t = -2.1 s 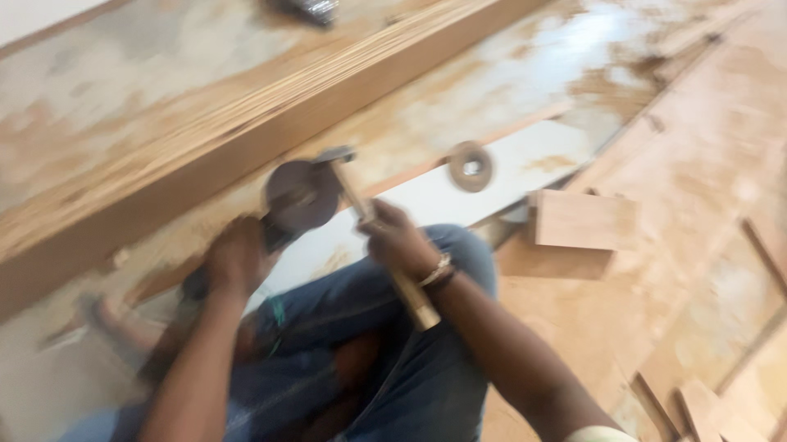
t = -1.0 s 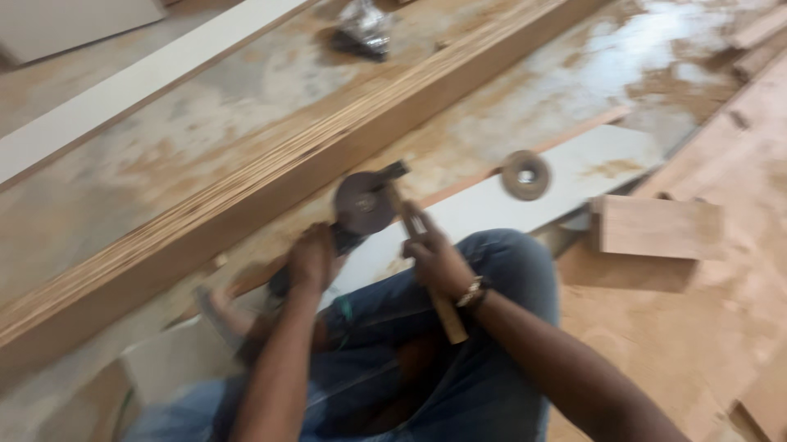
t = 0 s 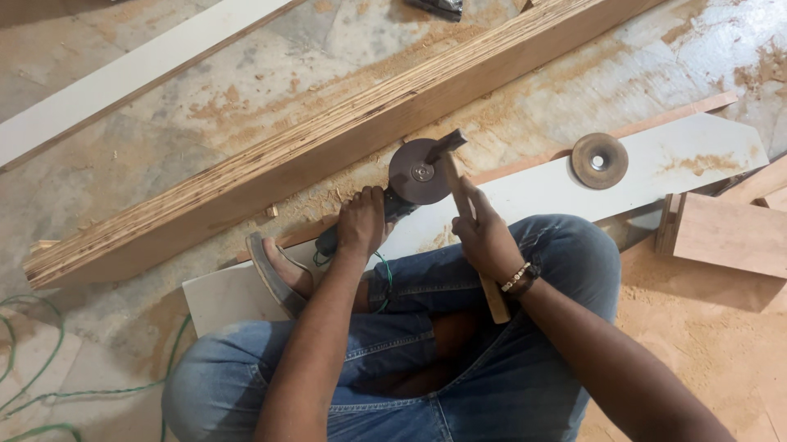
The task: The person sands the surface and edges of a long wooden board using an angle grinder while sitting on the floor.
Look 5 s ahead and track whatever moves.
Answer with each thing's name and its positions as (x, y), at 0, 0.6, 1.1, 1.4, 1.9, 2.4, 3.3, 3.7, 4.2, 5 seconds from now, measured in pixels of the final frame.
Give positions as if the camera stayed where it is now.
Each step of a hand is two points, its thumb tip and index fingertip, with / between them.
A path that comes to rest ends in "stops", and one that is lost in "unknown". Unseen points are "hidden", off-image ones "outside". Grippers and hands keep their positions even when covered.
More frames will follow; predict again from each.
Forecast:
angle grinder with blue disc pad: (389, 206) (390, 203) (411, 197) (480, 187) (473, 133) (476, 139) (461, 136) (475, 133) (480, 131) (481, 127)
wooden-handled hammer: (472, 226) (636, 190) (597, 213) (596, 198) stops
left hand: (392, 223)/(377, 197) (399, 224)/(375, 197) (426, 224)/(404, 187) (496, 217)/(492, 187) (481, 226)/(453, 195) (483, 228)/(456, 196) (473, 210)/(446, 187) (476, 213)/(446, 186) (483, 207)/(453, 178) (493, 215)/(459, 187)
right hand: (453, 225)/(460, 184) (621, 175)/(611, 173) (607, 206)/(614, 192) (510, 205)/(481, 187) (484, 129)/(454, 119) (499, 136)/(458, 131) (474, 128)/(448, 127) (491, 125)/(465, 125) (505, 118)/(466, 121) (494, 117)/(466, 118)

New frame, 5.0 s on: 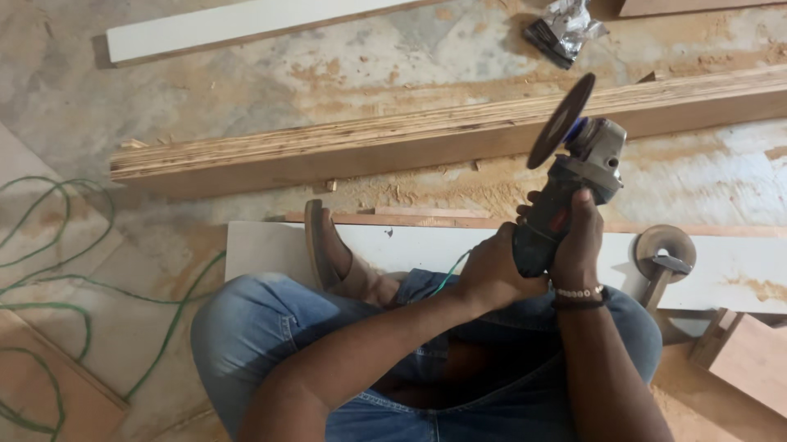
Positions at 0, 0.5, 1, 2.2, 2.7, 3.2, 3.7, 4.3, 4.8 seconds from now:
angle grinder with blue disc pad: (566, 194) (546, 185) (558, 183) (539, 179) (441, 151) (429, 170) (431, 173) (419, 174) (389, 176)
left hand: (550, 284)/(520, 243) (545, 279)/(541, 240) (557, 267)/(516, 186) (526, 266)/(509, 167) (466, 214)/(398, 136) (451, 225)/(389, 160) (455, 225)/(390, 161) (445, 224)/(377, 164) (418, 221)/(348, 167)
right hand: (585, 190)/(551, 180) (565, 200)/(516, 178) (552, 197)/(529, 183) (514, 220)/(512, 180) (442, 175)/(431, 157) (431, 188)/(425, 179) (432, 188)/(424, 179) (423, 187)/(417, 182) (397, 187)/(393, 185)

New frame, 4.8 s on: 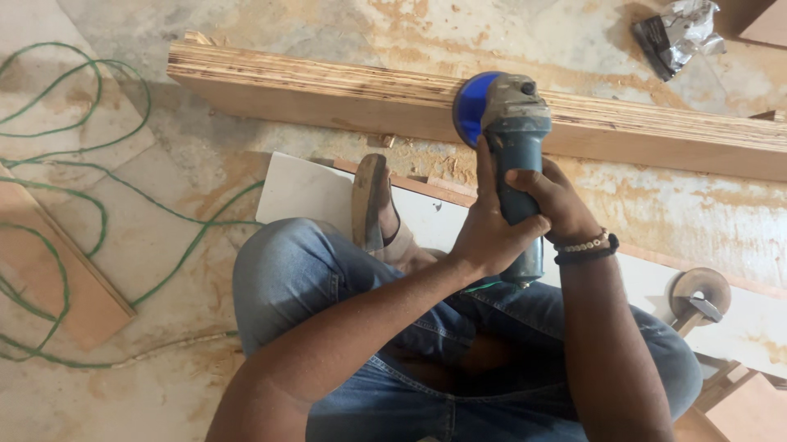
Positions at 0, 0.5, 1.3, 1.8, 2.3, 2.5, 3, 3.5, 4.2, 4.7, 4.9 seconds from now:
angle grinder with blue disc pad: (514, 160) (479, 146) (512, 157) (492, 153) (442, 131) (411, 127) (542, 161) (679, 199) (732, 217) (661, 164) (624, 151)
left hand: (543, 221)/(474, 138) (505, 210)/(494, 179) (541, 214)/(493, 151) (517, 207)/(449, 133) (470, 182)/(399, 121) (450, 172)/(371, 122) (567, 218)/(498, 144) (633, 263)/(665, 186) (656, 288)/(710, 245) (391, 78)/(393, 67) (390, 76)/(392, 66)
right hand: (517, 174)/(501, 167) (468, 189)/(470, 161) (504, 173)/(493, 158) (493, 166)/(485, 157) (446, 144)/(438, 135) (418, 143)/(411, 136) (546, 177)/(526, 168) (675, 201)/(653, 189) (760, 230)/(720, 202) (626, 166)/(653, 156) (583, 159)/(635, 136)

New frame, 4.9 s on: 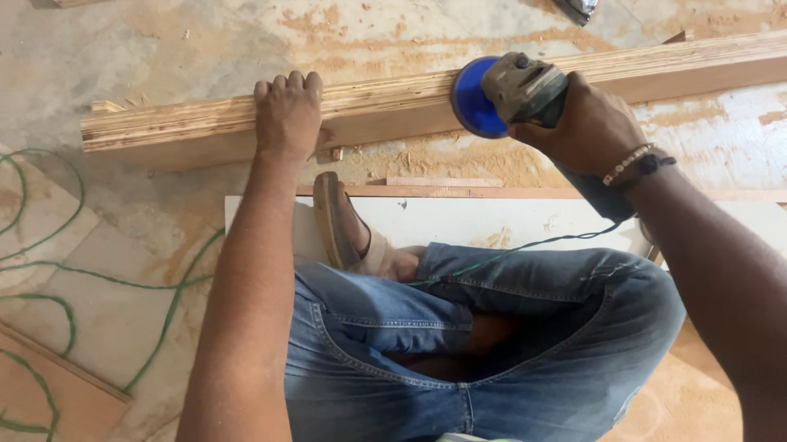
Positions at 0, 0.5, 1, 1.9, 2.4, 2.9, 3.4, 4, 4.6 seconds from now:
angle grinder with blue disc pad: (553, 117) (594, 115) (543, 120) (580, 135) (661, 110) (670, 133) (620, 124) (590, 124) (526, 125)
green power cord: (123, 282) (123, 282) (123, 282) (451, 277) (379, 223) (373, 266) (368, 258) stops
left hand: (310, 100)/(309, 89) (331, 135)/(312, 86) (316, 118)/(291, 59) (479, 258)/(450, 229) (406, 232)/(394, 230) (422, 247)/(398, 211) (374, 138)/(350, 96) (365, 129)/(344, 95) (339, 97)/(340, 62)
right hand: (518, 135)/(560, 99) (556, 123)/(601, 103) (512, 132)/(548, 104) (543, 137)/(573, 125) (639, 94)/(652, 99) (638, 128)/(658, 113) (582, 134)/(626, 106) (556, 137)/(587, 112) (504, 143)/(542, 109)

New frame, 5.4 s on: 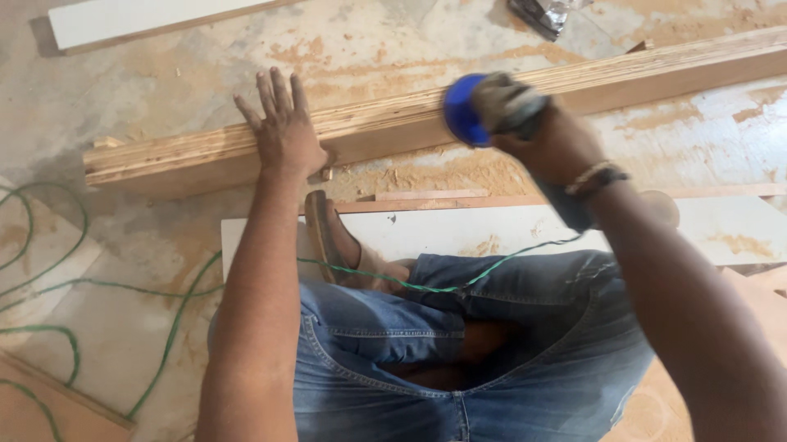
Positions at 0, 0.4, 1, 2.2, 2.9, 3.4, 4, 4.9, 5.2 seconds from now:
angle grinder with blue disc pad: (526, 129) (501, 128) (583, 124) (598, 123) (550, 135) (306, 154) (148, 170) (441, 151) (550, 147)
left hand: (320, 156)/(290, 78) (313, 130)/(293, 75) (340, 152)/(303, 77) (375, 170)/(331, 101) (274, 208)/(204, 146) (342, 300)/(315, 271) (375, 297)/(351, 256) (367, 306)/(340, 274) (381, 297)/(358, 260)
right hand: (497, 141)/(512, 120) (473, 145)/(501, 115) (548, 136)/(574, 116) (562, 130)/(595, 115) (514, 140)/(542, 125) (281, 180)/(315, 134) (133, 201)/(163, 142) (412, 168)/(453, 128) (517, 157)/(552, 131)

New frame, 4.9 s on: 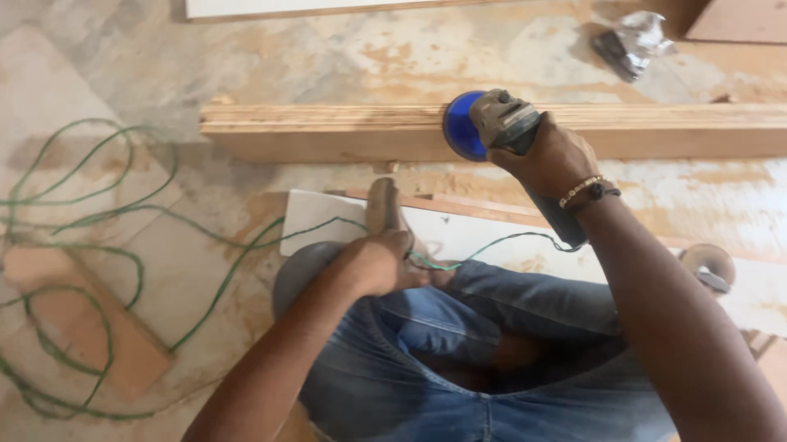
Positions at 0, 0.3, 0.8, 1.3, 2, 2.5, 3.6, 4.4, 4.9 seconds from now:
angle grinder with blue disc pad: (523, 147) (630, 161) (746, 159) outside outside (714, 149) (599, 151) (494, 144) (504, 145)
long layered plywood board: (541, 123) (541, 123) (541, 123) (527, 135) (515, 132) (470, 121) (351, 125) stops
left hand: (426, 281)/(401, 249) (438, 276)/(419, 239) (514, 211)/(506, 172) (535, 133)/(531, 94) (453, 139)/(444, 102) (289, 135)/(265, 80) (349, 162)/(308, 82) (399, 233)/(359, 192) (539, 256)/(521, 213)
right hand: (492, 158)/(537, 129) (597, 165)/(634, 148) (712, 156)/(740, 150) (764, 148)/(778, 154) (783, 161)/outside (679, 149)/(707, 139) (564, 157)/(594, 145) (460, 156)/(486, 129) (467, 151)/(488, 129)

